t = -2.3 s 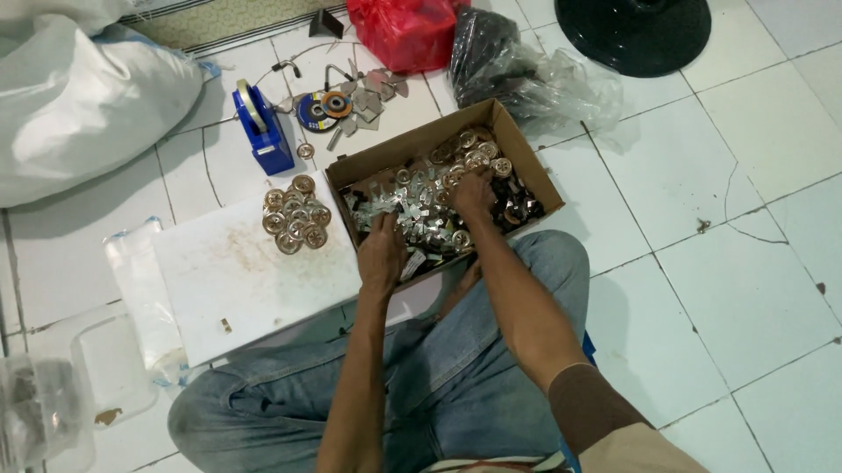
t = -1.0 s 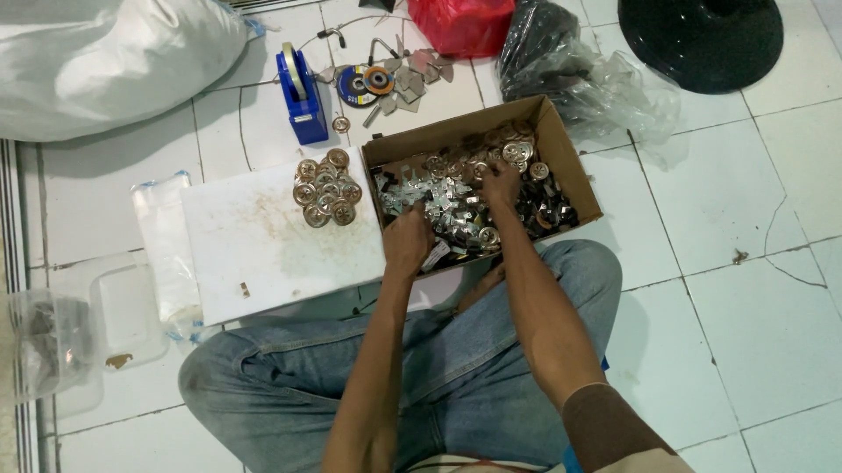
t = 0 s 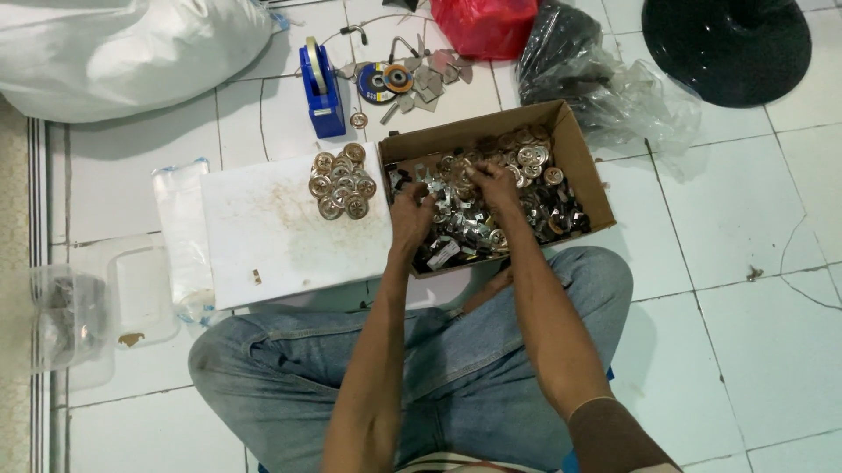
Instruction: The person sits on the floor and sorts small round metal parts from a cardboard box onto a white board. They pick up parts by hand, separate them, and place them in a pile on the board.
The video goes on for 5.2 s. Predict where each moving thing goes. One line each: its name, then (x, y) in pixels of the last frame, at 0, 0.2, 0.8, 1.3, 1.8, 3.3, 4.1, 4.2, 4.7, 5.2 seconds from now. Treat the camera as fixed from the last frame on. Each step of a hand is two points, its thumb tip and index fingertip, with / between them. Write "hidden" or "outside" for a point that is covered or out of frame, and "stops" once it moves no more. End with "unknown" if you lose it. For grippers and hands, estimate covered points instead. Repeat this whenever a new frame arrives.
round metal disc: (471, 169) (437, 188) (430, 196) (434, 193) (411, 180) hidden hidden hidden hidden hidden
round metal disc: hidden hidden hidden hidden hidden (464, 190) (431, 186) (430, 189) (408, 190) (355, 189)
left hand: (439, 195)/(433, 187) (441, 186)/(431, 178) (421, 187)/(418, 189) (424, 190)/(418, 186) (419, 184)/(416, 185) (435, 219)/(436, 214) (425, 188)/(428, 187) (426, 188)/(430, 187) (393, 191)/(391, 187) (330, 197)/(314, 182)
right hand: (467, 170)/(472, 168) (446, 191)/(447, 186) (443, 194)/(447, 189) (441, 192)/(446, 185) (432, 183)/(436, 180) (459, 194)/(468, 182) (440, 188)/(439, 179) (435, 191)/(437, 181) (414, 182)/(423, 178) (360, 192)/(358, 178)

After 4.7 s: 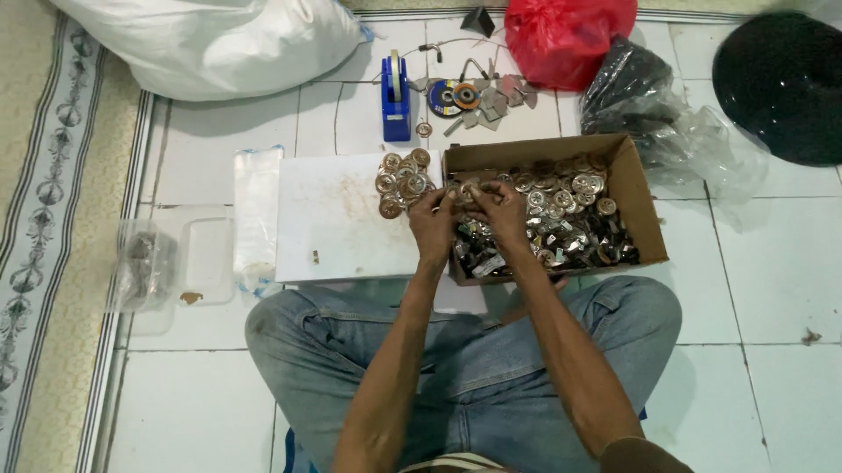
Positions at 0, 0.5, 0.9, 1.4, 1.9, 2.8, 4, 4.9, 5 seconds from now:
round metal disc: (464, 194) (414, 187) hidden hidden hidden hidden hidden hidden hidden
round metal disc: hidden hidden hidden hidden hidden (512, 186) (387, 182) hidden hidden
left hand: (452, 192)/(449, 189) (390, 191)/(378, 176) (455, 204)/(459, 189) (478, 228)/(480, 221) (471, 235)/(474, 229) (488, 201)/(478, 195) (377, 189)/(371, 176) (473, 233)/(475, 221) (474, 233)/(475, 224)
right hand: (471, 188)/(479, 185) (420, 191)/(419, 178) (479, 186)/(478, 179) (497, 196)/(503, 180) (527, 191)/(530, 191) (509, 185)/(511, 183) (405, 188)/(402, 176) (523, 204)/(529, 187) (520, 208)/(526, 192)

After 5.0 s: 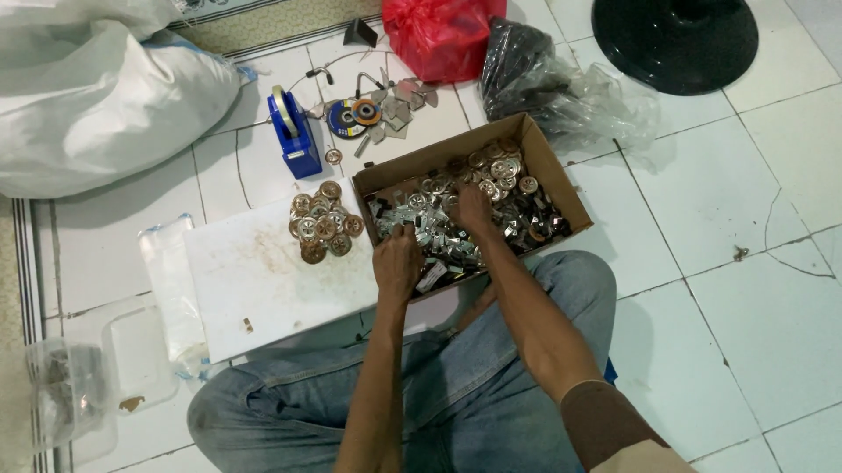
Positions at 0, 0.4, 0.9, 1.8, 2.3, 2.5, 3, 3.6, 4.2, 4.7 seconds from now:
left hand: (413, 248)/(411, 238) (412, 244)/(412, 237) (413, 246)/(413, 237) (409, 218)/(406, 215) (411, 218)/(407, 206) stops
right hand: (453, 207)/(455, 189) (448, 189)/(453, 173) (438, 197)/(436, 181) (420, 227)/(419, 215) (427, 215)/(426, 207) (431, 213)/(430, 204) (434, 199)/(435, 191) (434, 198)/(435, 192) (428, 214)/(431, 202) (425, 210)/(430, 198)

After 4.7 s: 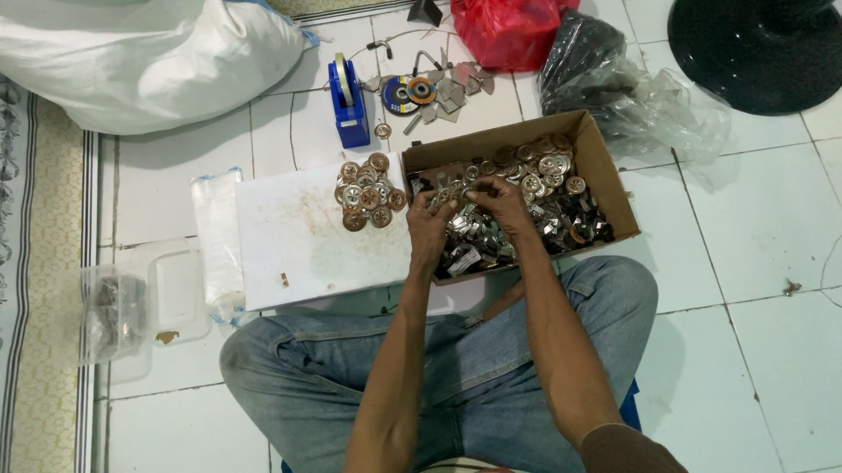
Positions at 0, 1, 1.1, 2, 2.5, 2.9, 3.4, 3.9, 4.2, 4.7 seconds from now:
round metal disc: (453, 194) (456, 194) (455, 194) (369, 175) (361, 177) hidden hidden hidden hidden hidden
left hand: (456, 197)/(445, 188) (448, 195)/(441, 183) (448, 193)/(442, 185) (356, 176)/(356, 173) (345, 183)/(332, 174) (360, 172)/(348, 157) (445, 216)/(449, 207) (442, 205)/(445, 194) (449, 193)/(443, 178) (438, 190)/(434, 186)
right hand: (466, 193)/(472, 181) (466, 191)/(474, 180) (465, 192)/(473, 182) (371, 168)/(388, 166) (375, 180)/(373, 169) (445, 163)/(444, 156) (481, 180)/(478, 170) (482, 160)/(482, 157) (443, 196)/(442, 194) (445, 190)/(447, 189)

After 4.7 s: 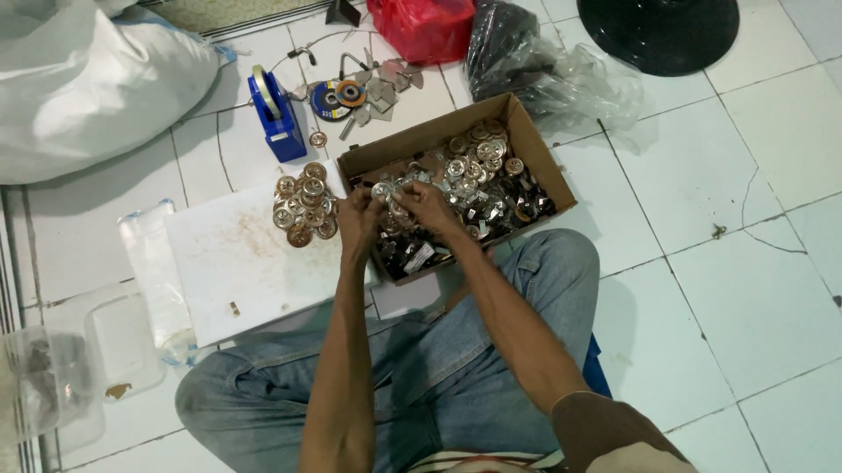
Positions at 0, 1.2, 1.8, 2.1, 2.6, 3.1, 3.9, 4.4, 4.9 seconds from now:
round silver metal disc: (383, 192) (388, 191) (384, 190) (326, 217) (301, 195) (295, 198) stops
left hand: (385, 196)/(381, 193) (387, 194)/(382, 185) (382, 194)/(379, 185) (325, 224)/(319, 217) (282, 209)/(275, 205) (287, 208)/(277, 199) (393, 237)/(393, 227) (394, 240)/(395, 223) (397, 245)/(397, 238)
right hand: (391, 196)/(394, 194) (398, 186)/(402, 180) (398, 182)/(398, 178) (336, 210)/(341, 204) (301, 198)/(308, 190) (347, 184)/(345, 179) (421, 221)/(420, 213) (412, 207)/(408, 202) (445, 176)/(455, 159)

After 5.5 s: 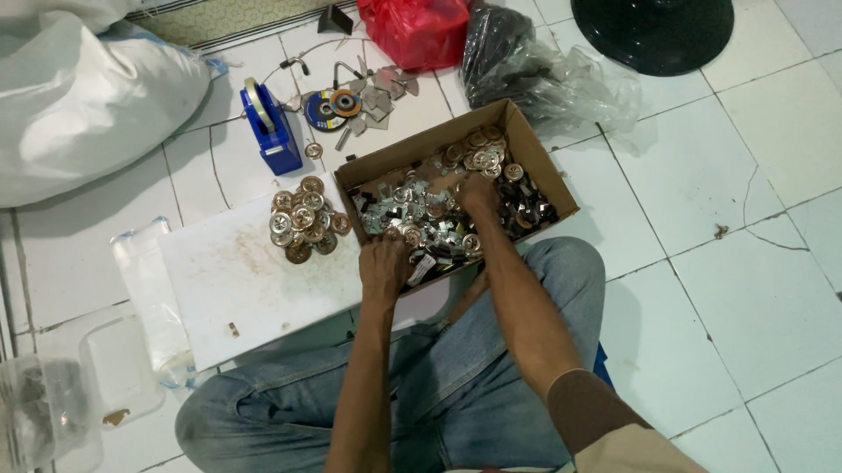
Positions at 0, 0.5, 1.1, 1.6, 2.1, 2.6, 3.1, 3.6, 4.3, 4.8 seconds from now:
left hand: (405, 255)/(400, 247) (404, 258)/(399, 252) (399, 226)/(393, 218) (397, 220)/(399, 221) (397, 225)/(395, 223) (393, 218)/(393, 219) (382, 220)/(383, 216) (393, 224)/(369, 199) (396, 221)/(400, 217) (396, 218)/(394, 205)
right hand: (453, 193)/(462, 183) (448, 204)/(448, 195) (395, 223)/(399, 210) (397, 233)/(396, 215) (397, 218)/(401, 210) (406, 205)/(412, 204) (412, 198)/(419, 198) (415, 195)/(419, 195) (419, 198)/(423, 195) (409, 209)/(412, 189)

